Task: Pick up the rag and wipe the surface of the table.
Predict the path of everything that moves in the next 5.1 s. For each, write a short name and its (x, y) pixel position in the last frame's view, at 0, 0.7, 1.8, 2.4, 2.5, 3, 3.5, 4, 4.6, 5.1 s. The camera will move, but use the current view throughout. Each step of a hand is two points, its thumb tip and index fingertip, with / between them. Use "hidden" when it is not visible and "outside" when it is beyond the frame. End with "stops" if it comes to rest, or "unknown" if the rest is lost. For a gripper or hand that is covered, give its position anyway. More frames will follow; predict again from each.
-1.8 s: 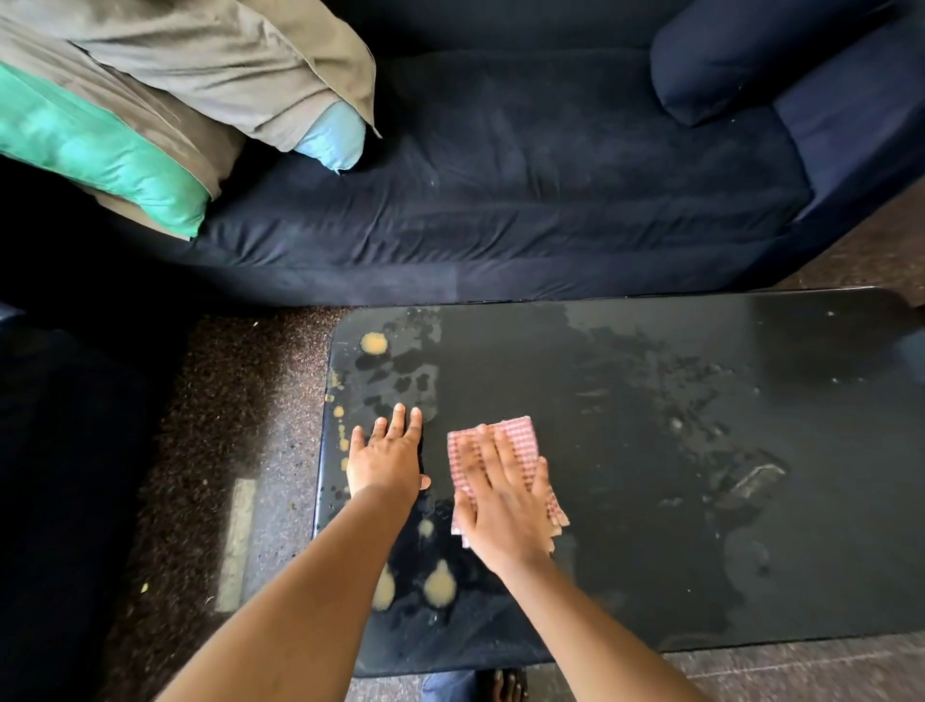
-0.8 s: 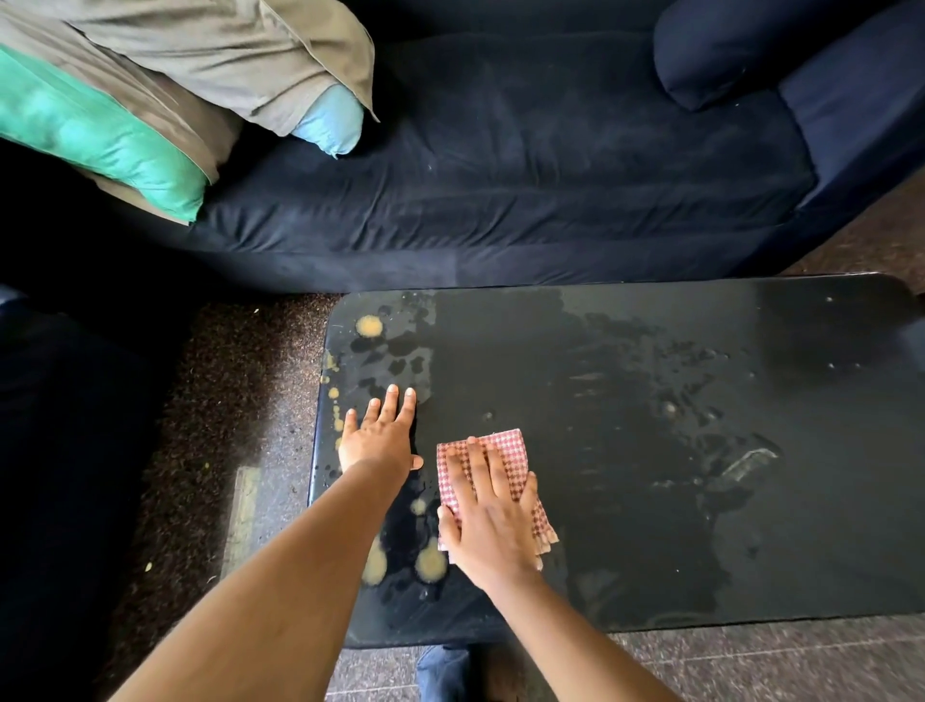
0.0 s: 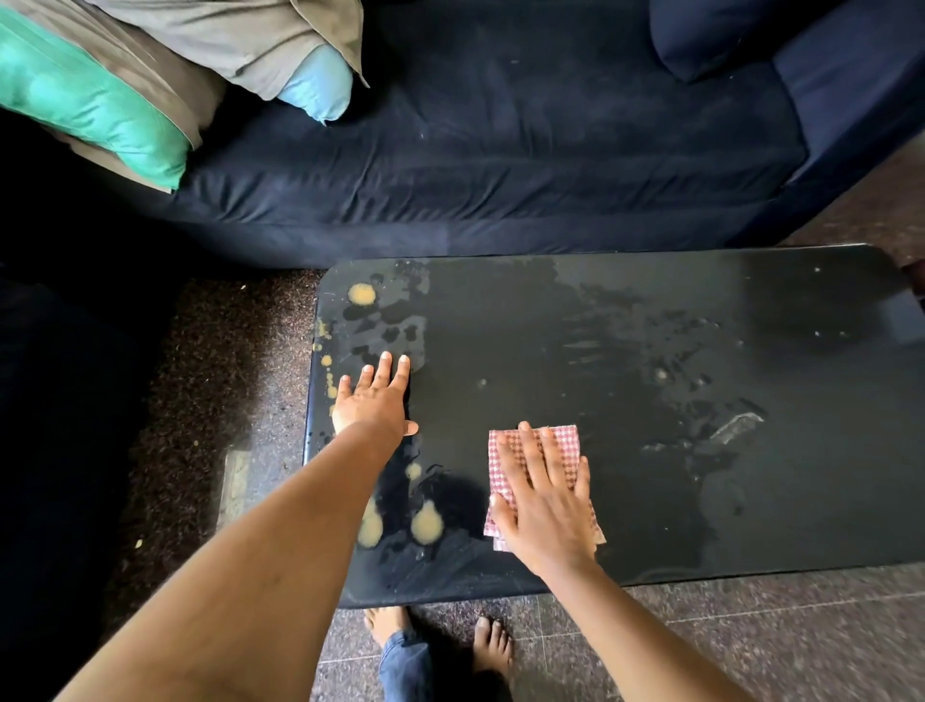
red checkered rag: (541, 483) (481, 540) (494, 548) (480, 558) (458, 560) (449, 552) (435, 301) (410, 281) (419, 280) (424, 283)
left hand: (410, 420)/(399, 349) (409, 421)/(398, 352) (324, 539)/(289, 509) (335, 549)/(294, 505) (331, 549)/(294, 505) (296, 494)/(282, 456) (308, 300)/(308, 292) (322, 291)/(322, 281) (310, 276)/(328, 277) (299, 266)/(328, 274)
right hand: (496, 501)/(507, 441) (436, 574)/(436, 502) (452, 576)/(462, 507) (435, 576)/(458, 513) (417, 587)/(434, 521) (428, 553)/(420, 499) (413, 290)/(425, 261) (393, 278)/(397, 241) (388, 271)/(407, 233) (393, 269)/(417, 237)

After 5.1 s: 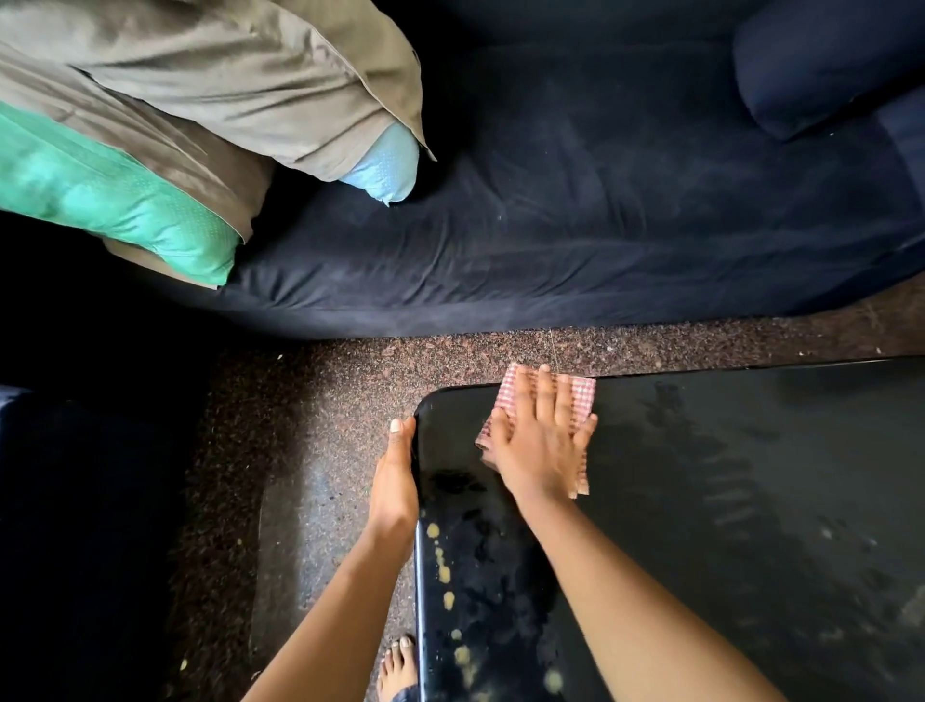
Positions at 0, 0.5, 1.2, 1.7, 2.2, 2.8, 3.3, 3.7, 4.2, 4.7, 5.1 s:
red checkered rag: (541, 427) (512, 432) (469, 463) (466, 498) (465, 503) (470, 519) (490, 564) (488, 571) (465, 593) (493, 563) (446, 460)
left hand: (401, 424)/(424, 415) (364, 420)/(393, 408) (348, 440)/(398, 434) (347, 507)/(399, 490) (346, 530)/(398, 511) (348, 526)/(401, 506) (348, 539)/(401, 517) (345, 550)/(399, 534) (352, 568)/(403, 557) (355, 584)/(407, 571) (343, 582)/(396, 569)
right hand: (503, 411)/(525, 367) (472, 417)/(492, 370) (424, 478)/(431, 418) (416, 524)/(423, 461) (426, 546)/(409, 485) (435, 552)/(405, 529) (447, 586)/(455, 522) (444, 588)/(461, 520) (417, 609)/(432, 537) (464, 595)/(441, 539) (416, 483)/(411, 492)

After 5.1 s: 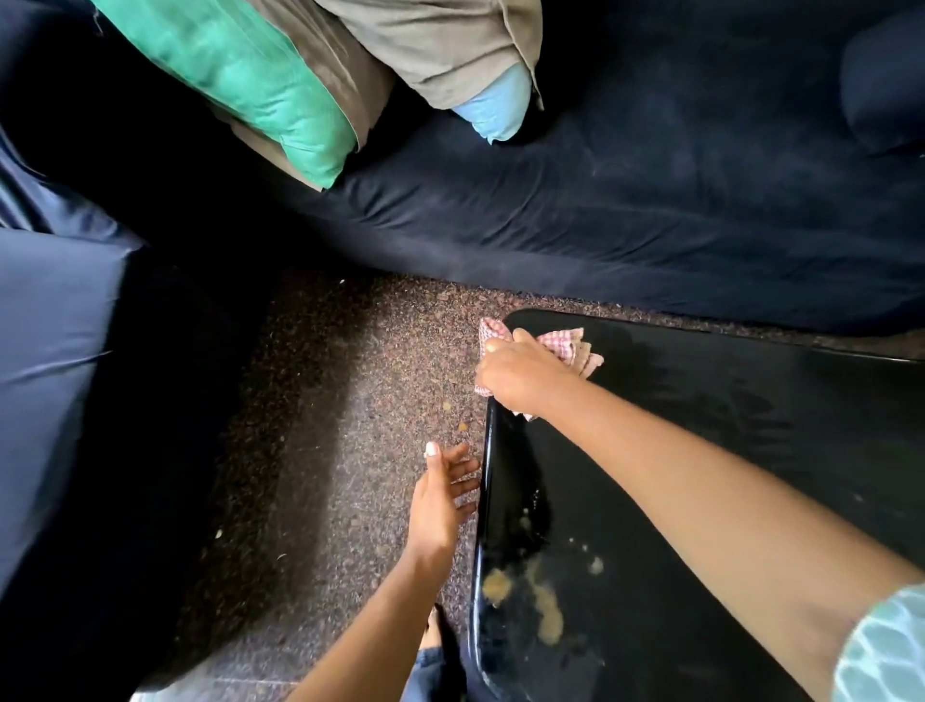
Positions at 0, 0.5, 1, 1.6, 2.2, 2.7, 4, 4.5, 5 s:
red checkered rag: (532, 362) (548, 448) (555, 493) (563, 497) (586, 520) (597, 554) (575, 646) (649, 679) (506, 635)
left hand: (432, 440)/(472, 445) (429, 446)/(469, 447) (443, 458)/(481, 461) (444, 466)/(479, 464) (438, 488)/(478, 488) (439, 506)/(474, 501) (441, 565)/(475, 566) (435, 568)/(478, 573) (367, 573)/(410, 547)
right hand: (503, 375)/(492, 386) (520, 450)/(498, 411) (497, 494)/(524, 445) (518, 490)/(545, 436) (534, 525)/(542, 465) (556, 560)/(559, 498) (519, 668)/(527, 585) outside/(597, 649) (468, 689)/(442, 640)

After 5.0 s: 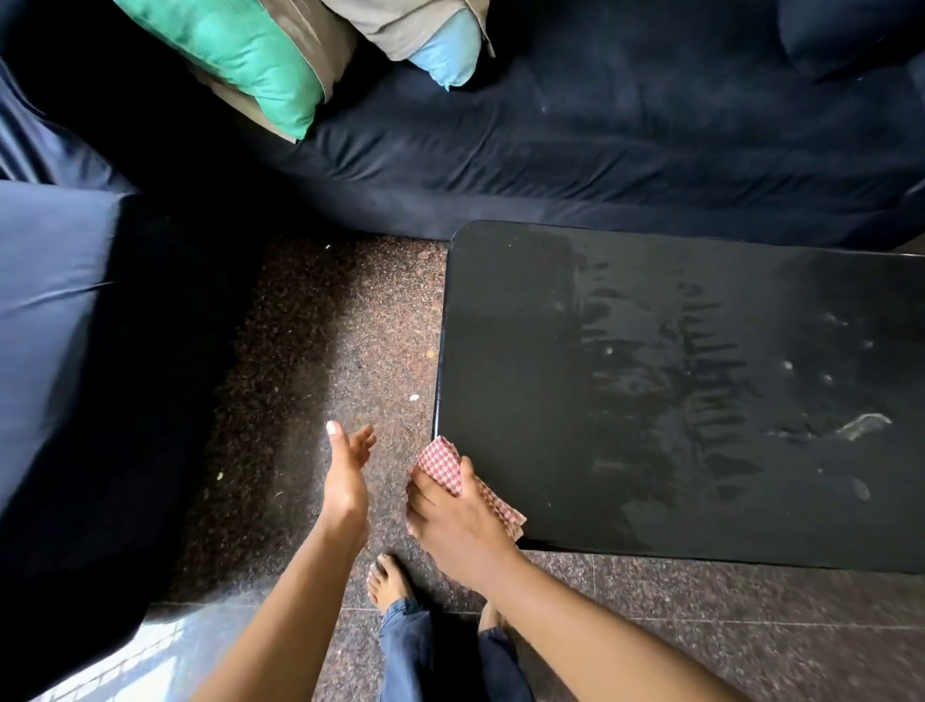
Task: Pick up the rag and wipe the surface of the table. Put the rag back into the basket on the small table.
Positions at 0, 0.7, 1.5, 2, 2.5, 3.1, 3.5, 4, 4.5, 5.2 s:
red checkered rag: (462, 489) (450, 424) (501, 514) (647, 517) (541, 435) (482, 311) (491, 236) (555, 209) (620, 236) outside
left hand: (331, 425)/(376, 423) (328, 451)/(380, 447) (379, 433)/(434, 443) (382, 429)/(434, 442) (432, 420)/(432, 396) (416, 404)/(425, 374) (435, 342)/(442, 322) (443, 316)/(447, 298) (607, 180)/(612, 218) outside
right hand: (427, 530)/(405, 495) (416, 451)/(419, 434) (516, 576)/(502, 569) (628, 540)/(629, 541) (514, 452)/(511, 413) (447, 335)/(434, 327) (465, 251)/(445, 240) (506, 207)/(494, 208) (637, 197)/(664, 142) outside

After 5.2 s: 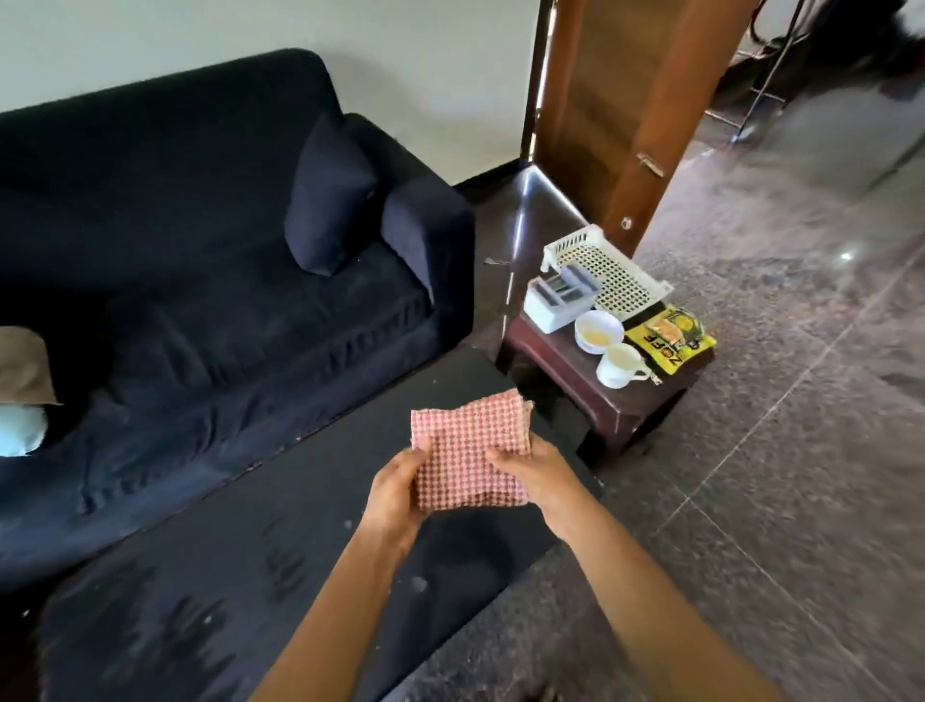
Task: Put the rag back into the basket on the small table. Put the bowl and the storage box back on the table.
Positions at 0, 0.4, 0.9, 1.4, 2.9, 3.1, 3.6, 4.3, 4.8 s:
red checkered rag: (471, 452) (586, 353) (642, 269) (619, 285) (616, 294) stops
grey compartment storage box: (561, 297) (561, 297) (561, 297) (561, 297) (551, 293) (518, 293) (293, 515) (128, 600) (133, 584)
white bowl with food: (598, 331) (598, 331) (598, 331) (598, 331) (591, 329) (576, 322) (424, 450) (256, 547) (234, 547)
left hand: (427, 444)/(445, 454) (556, 350)/(562, 349) (623, 280)/(614, 271) (624, 295)/(600, 277) (560, 314)/(526, 274) (528, 320)/(488, 277) (315, 566)/(222, 515) (131, 641)/(67, 590) (118, 630)/(57, 572)
right hand: (485, 452)/(484, 437) (615, 330)/(608, 329) (666, 253)/(663, 253) (651, 270)/(637, 266) (592, 311)/(586, 317) (584, 305)/(578, 308) (452, 433)/(456, 438) (288, 527)/(289, 530) (270, 534)/(272, 536)

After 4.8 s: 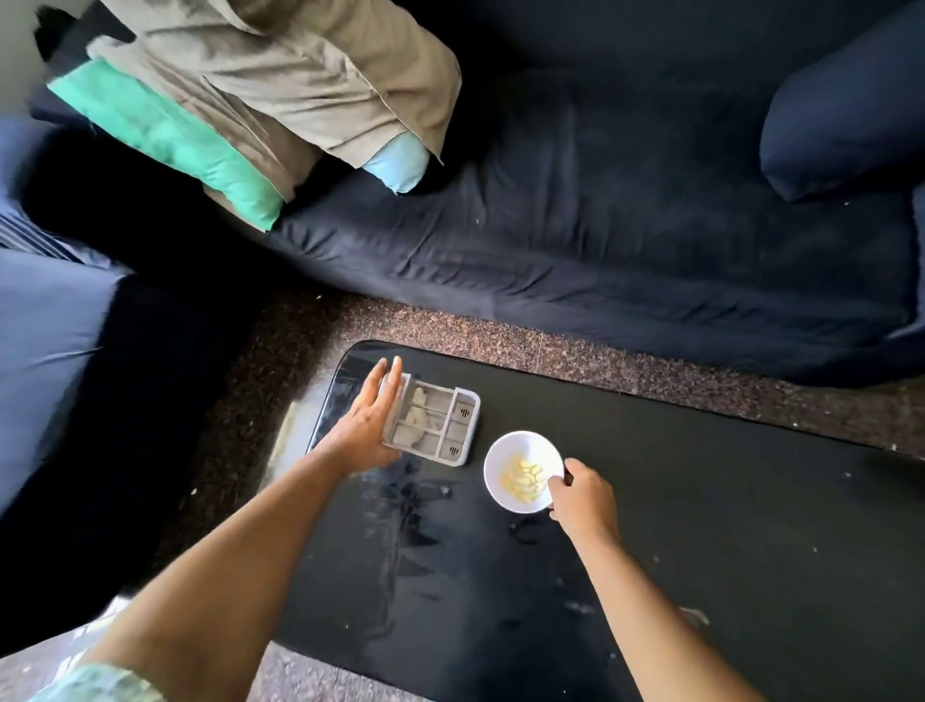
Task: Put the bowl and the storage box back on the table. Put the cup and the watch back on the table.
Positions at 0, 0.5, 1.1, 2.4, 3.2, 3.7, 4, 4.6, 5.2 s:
white bowl with food: (523, 472) (517, 454) (521, 451) hidden (527, 458) stops
cream cup: hidden hidden hidden outside outside (599, 572) (578, 548) (585, 551) (597, 556)
metal wristwatch: hidden hidden hidden outside outside (747, 643) (690, 616) (667, 612) (692, 611)
left hand: (401, 453)/(392, 359) (407, 463)/(396, 365) (409, 467)/(399, 365) outside outside (633, 609)/(599, 552) (618, 575)/(562, 517) (603, 589)/(584, 515) (638, 595)/(585, 505)
right hand: (557, 486)/(561, 494) (547, 477)/(543, 485) (550, 464)/(554, 466) outside outside (747, 657)/(748, 635) (688, 628)/(690, 608) (655, 617)/(666, 598) (683, 615)/(693, 596)

